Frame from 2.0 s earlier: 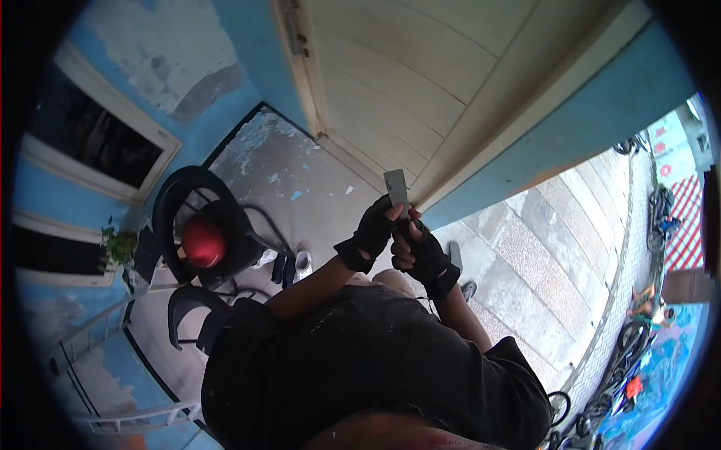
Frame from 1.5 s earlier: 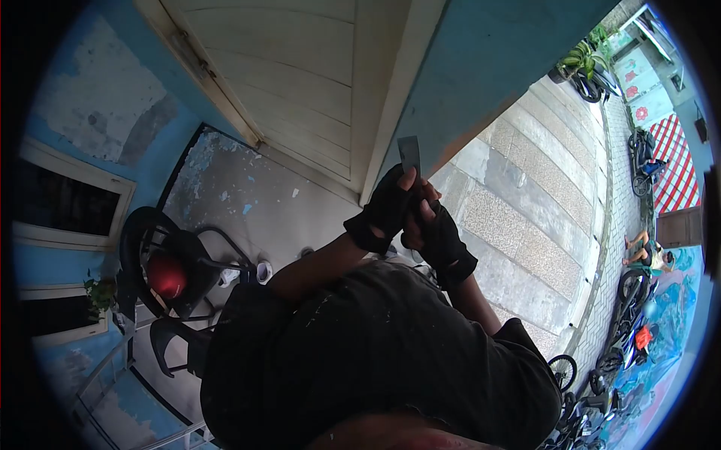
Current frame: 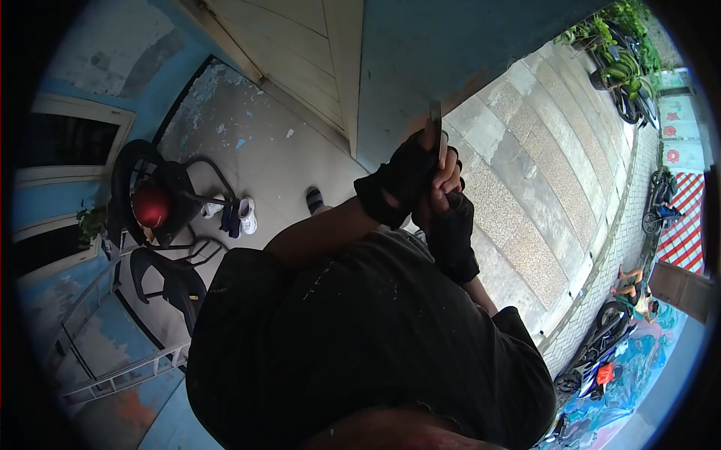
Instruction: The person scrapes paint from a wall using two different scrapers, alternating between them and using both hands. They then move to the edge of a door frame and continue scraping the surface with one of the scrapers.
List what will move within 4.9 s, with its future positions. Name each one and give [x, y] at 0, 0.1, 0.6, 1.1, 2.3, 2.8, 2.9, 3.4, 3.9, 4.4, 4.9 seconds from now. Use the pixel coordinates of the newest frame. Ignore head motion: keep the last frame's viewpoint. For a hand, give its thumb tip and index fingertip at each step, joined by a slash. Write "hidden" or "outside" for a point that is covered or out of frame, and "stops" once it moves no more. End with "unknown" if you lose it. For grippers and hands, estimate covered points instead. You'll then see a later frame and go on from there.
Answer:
metal paint scraper with dark handle: [437, 144] [433, 127] [440, 147] [440, 144] [434, 131] [430, 135] [423, 133] [428, 131] [399, 96] [401, 99] [396, 128]
left hand: [421, 116]/[439, 162] [415, 106]/[434, 151] [424, 121]/[439, 169] [421, 115]/[439, 161] [412, 99]/[429, 149] [410, 99]/[420, 151] [407, 97]/[417, 149] [406, 94]/[423, 143] [376, 64]/[398, 106] [372, 63]/[393, 106] [315, 113]/[357, 100]
right hand: [433, 185]/[421, 196] [427, 176]/[416, 189] [436, 193]/[424, 209] [433, 184]/[423, 199] [426, 184]/[419, 188] [413, 193]/[412, 196] [410, 189]/[409, 188] [418, 176]/[411, 192] [403, 145]/[397, 154] [403, 140]/[396, 143] [396, 166]/[394, 146]

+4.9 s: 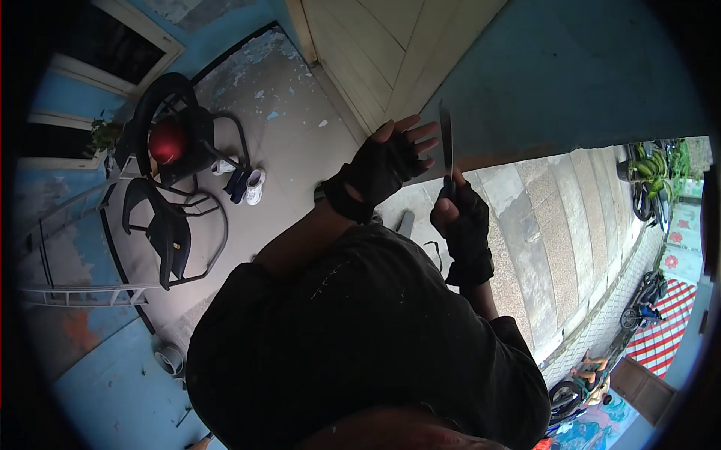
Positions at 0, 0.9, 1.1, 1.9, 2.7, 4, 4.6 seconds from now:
metal paint scraper with dark handle: [448, 160] [327, 153] [314, 174] [394, 192] [483, 193] [476, 192] [475, 193]
left hand: [382, 118]/[421, 121] outside/[360, 449] outside [434, 360]/[447, 336] [477, 168]/[492, 202] [470, 158]/[480, 195] [473, 157]/[481, 193]
right hand: [438, 193]/[439, 175] [326, 180]/[324, 156] [318, 202]/[312, 179] [402, 213]/[392, 188] [477, 229]/[464, 217] [476, 225]/[466, 245] [476, 224]/[465, 242]

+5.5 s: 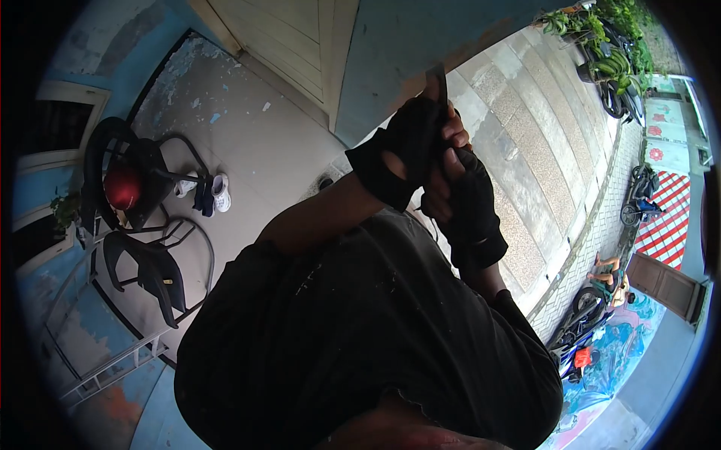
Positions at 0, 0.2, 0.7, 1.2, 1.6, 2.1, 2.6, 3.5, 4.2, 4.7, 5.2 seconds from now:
metal paint scraper with dark handle: [444, 115] [433, 92] [434, 108] [438, 108] [354, 83] [345, 80] [332, 75] [347, 87] [442, 122] [445, 116] [438, 109]
left hand: [425, 71]/[447, 110] [415, 61]/[439, 96] [421, 69]/[440, 107] [418, 65]/[442, 100] [352, 95]/[390, 100] [311, 98]/[364, 91] [297, 121]/[353, 96] [274, 130]/[329, 90] [432, 98]/[463, 122] [424, 84]/[449, 121] [416, 71]/[440, 115]
right hand: [449, 147]/[445, 177] [449, 133]/[442, 161] [440, 143]/[435, 172] [440, 135]/[434, 157] [354, 131]/[363, 83] [326, 138]/[332, 78] [328, 119]/[335, 68] [345, 130]/[350, 81] [449, 154]/[429, 133] [445, 153]/[428, 164] [430, 150]/[423, 159]

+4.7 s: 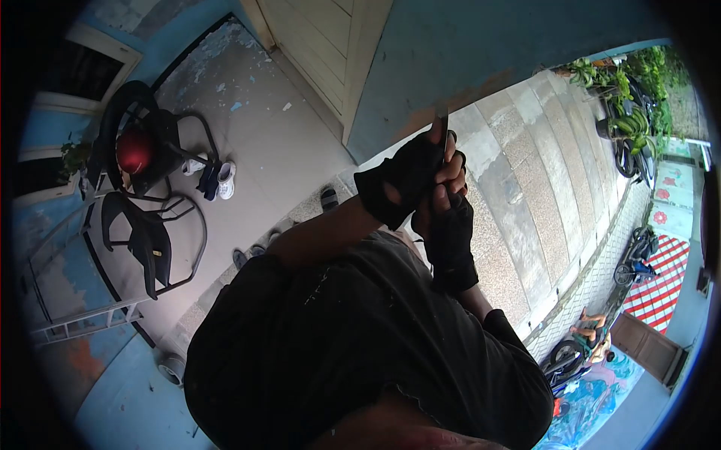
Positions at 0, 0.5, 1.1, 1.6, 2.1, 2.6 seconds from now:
left hand: [429, 119]/[445, 158] [424, 106]/[437, 151] [434, 115]/[436, 162] [433, 111]/[436, 160] [434, 114]/[435, 161] [437, 124]/[440, 172]
right hand: [437, 189]/[420, 196] [423, 183]/[416, 190] [423, 190]/[412, 203] [419, 189]/[409, 207] [417, 191]/[410, 202] [429, 197]/[416, 207]

